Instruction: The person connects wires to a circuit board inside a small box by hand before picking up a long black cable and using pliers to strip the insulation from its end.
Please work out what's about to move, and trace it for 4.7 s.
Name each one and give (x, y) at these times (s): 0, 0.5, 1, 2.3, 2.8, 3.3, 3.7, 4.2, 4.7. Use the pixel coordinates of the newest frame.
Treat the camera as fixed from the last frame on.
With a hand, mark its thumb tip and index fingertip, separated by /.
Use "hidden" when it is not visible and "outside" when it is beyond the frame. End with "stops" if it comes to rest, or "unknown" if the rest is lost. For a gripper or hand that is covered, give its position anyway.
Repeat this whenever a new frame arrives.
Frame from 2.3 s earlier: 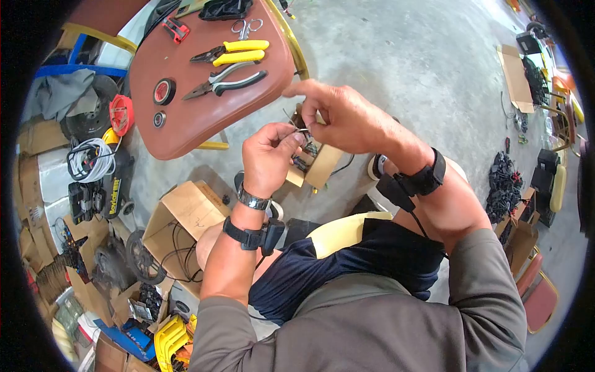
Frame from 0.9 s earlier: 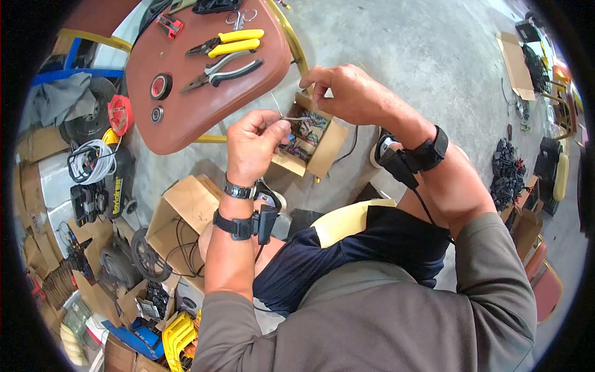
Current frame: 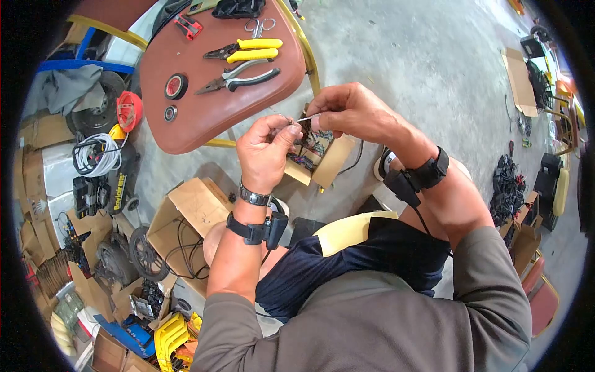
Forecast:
short black cable with stripped wires and blue connector: (296, 123) (300, 118) (315, 114) (317, 115) (314, 112) (309, 110) (313, 110) (320, 118) (321, 119)
left hand: (296, 127)/(291, 121) (302, 123)/(296, 117) (316, 120)/(313, 112) (322, 120)/(315, 114) (318, 118)/(313, 115) (309, 114)/(311, 112) (312, 113)/(317, 115) (319, 121)/(323, 122) (319, 125)/(319, 119)
right hand: (315, 122)/(313, 120) (323, 110)/(319, 110) (335, 100)/(329, 101) (338, 96)/(334, 99) (337, 100)/(331, 100) (335, 101)/(333, 99) (333, 102)/(331, 100) (332, 107)/(330, 104) (339, 108)/(336, 104)

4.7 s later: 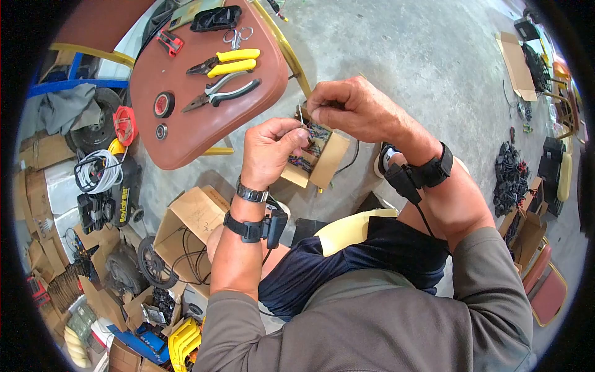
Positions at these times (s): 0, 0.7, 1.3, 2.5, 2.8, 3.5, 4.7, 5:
short black cable with stripped wires and blue connector: (304, 127) (304, 129) (302, 124) (286, 114) (289, 116) (295, 118) (301, 123) (300, 120)
left hand: (303, 133)/(303, 126) (305, 135)/(304, 129) (303, 130)/(302, 125) (285, 118)/(289, 116) (289, 118)/(290, 117) (299, 125)/(293, 117) (304, 129)/(302, 126) (303, 127)/(299, 123)
right hand: (320, 116)/(316, 112) (321, 116)/(320, 113) (321, 120)/(318, 117) (316, 111)/(309, 108) (315, 119)/(307, 115) (315, 104)/(312, 103) (329, 109)/(321, 107) (326, 109)/(321, 106)

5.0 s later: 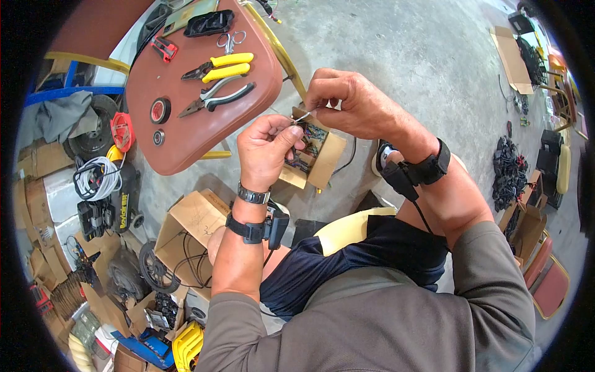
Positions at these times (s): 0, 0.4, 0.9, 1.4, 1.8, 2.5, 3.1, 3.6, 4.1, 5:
short black cable with stripped wires and blue connector: (295, 123) (294, 122) (293, 121) (285, 115) (286, 121) (300, 128) (289, 118) (288, 117) (291, 118) (296, 116)
left hand: (298, 129)/(294, 126) (298, 128)/(294, 126) (294, 127)/(291, 125) (284, 118)/(286, 117) (287, 124)/(291, 119) (299, 133)/(300, 127) (291, 122)/(289, 119) (290, 122)/(285, 117) (291, 125)/(286, 115) (295, 122)/(295, 114)
right hand: (320, 110)/(315, 108) (320, 111)/(315, 108) (315, 114)/(313, 112) (311, 111)/(307, 108) (311, 114)/(307, 112) (309, 111)/(307, 111) (317, 109)/(302, 101) (307, 126)/(300, 123) (304, 120)/(301, 118) (313, 112)/(312, 108)

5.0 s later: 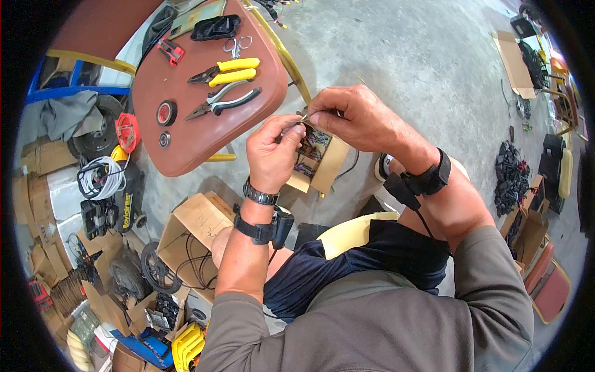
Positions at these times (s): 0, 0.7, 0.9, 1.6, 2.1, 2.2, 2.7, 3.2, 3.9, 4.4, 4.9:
short black cable with stripped wires and blue connector: (301, 122) (296, 121) (300, 123) (307, 130) (310, 132) (308, 130) (302, 126) (305, 130) (305, 129) (309, 133) (304, 131)
left hand: (300, 128)/(300, 120) (295, 125)/(298, 120) (301, 129)/(303, 124) (307, 134)/(308, 132) (309, 137)/(312, 134) (306, 134)/(309, 131) (302, 132)/(304, 130) (305, 137)/(307, 133) stops
right hand: (318, 118)/(317, 114) (313, 128)/(312, 127) (317, 117)/(316, 113) (317, 111)/(318, 108) (321, 113)/(322, 111) (318, 116)/(321, 112) (318, 117)/(320, 116) (320, 112)/(320, 110) (320, 113)/(322, 111) (320, 115)/(319, 112) (319, 126)/(318, 124)

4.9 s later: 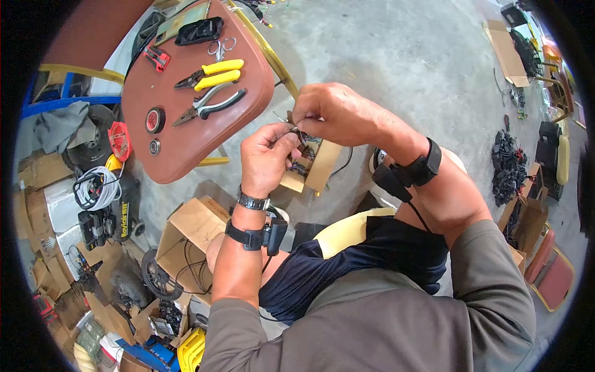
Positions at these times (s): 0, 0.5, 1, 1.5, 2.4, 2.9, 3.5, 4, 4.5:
short black cable with stripped wires and blue connector: (292, 130) (290, 128) (268, 121) (276, 124) (283, 127) (290, 123) (267, 103) (274, 105) (256, 108)
left hand: (293, 136)/(296, 131) (290, 134)/(292, 131) (269, 124)/(270, 119) (275, 131)/(274, 123) (287, 131)/(288, 122) (296, 128)/(299, 119) (269, 106)/(274, 103) (274, 109)/(282, 115) (254, 110)/(265, 108)
right hand: (307, 124)/(305, 122) (304, 121)/(302, 119) (303, 136)/(309, 134) (290, 126)/(287, 126) (298, 92)/(295, 101) (289, 101)/(292, 106) (282, 51)/(283, 62) (271, 82)/(271, 89) (288, 85)/(287, 82)

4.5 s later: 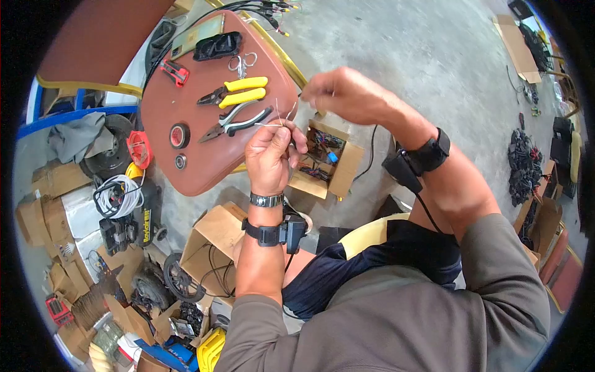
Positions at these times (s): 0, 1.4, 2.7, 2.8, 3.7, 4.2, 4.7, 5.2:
short black cable with stripped wires and blue connector: (284, 127) (229, 175) (243, 156) (252, 155) (294, 158) (294, 160) (291, 153) (294, 154)
left hand: (282, 130)/(292, 127) (176, 174)/(182, 173) (251, 161)/(253, 160) (262, 161)/(261, 158) (296, 164)/(287, 162) (300, 163)/(291, 164) (299, 159)/(293, 157) (301, 160)/(300, 159)
right hand: (313, 102)/(311, 99) (301, 183)/(301, 180) (293, 152)/(290, 149) (293, 140)/(288, 135) (314, 134)/(312, 137) (310, 131)/(311, 134) (308, 130)/(308, 132) (307, 131)/(305, 130)

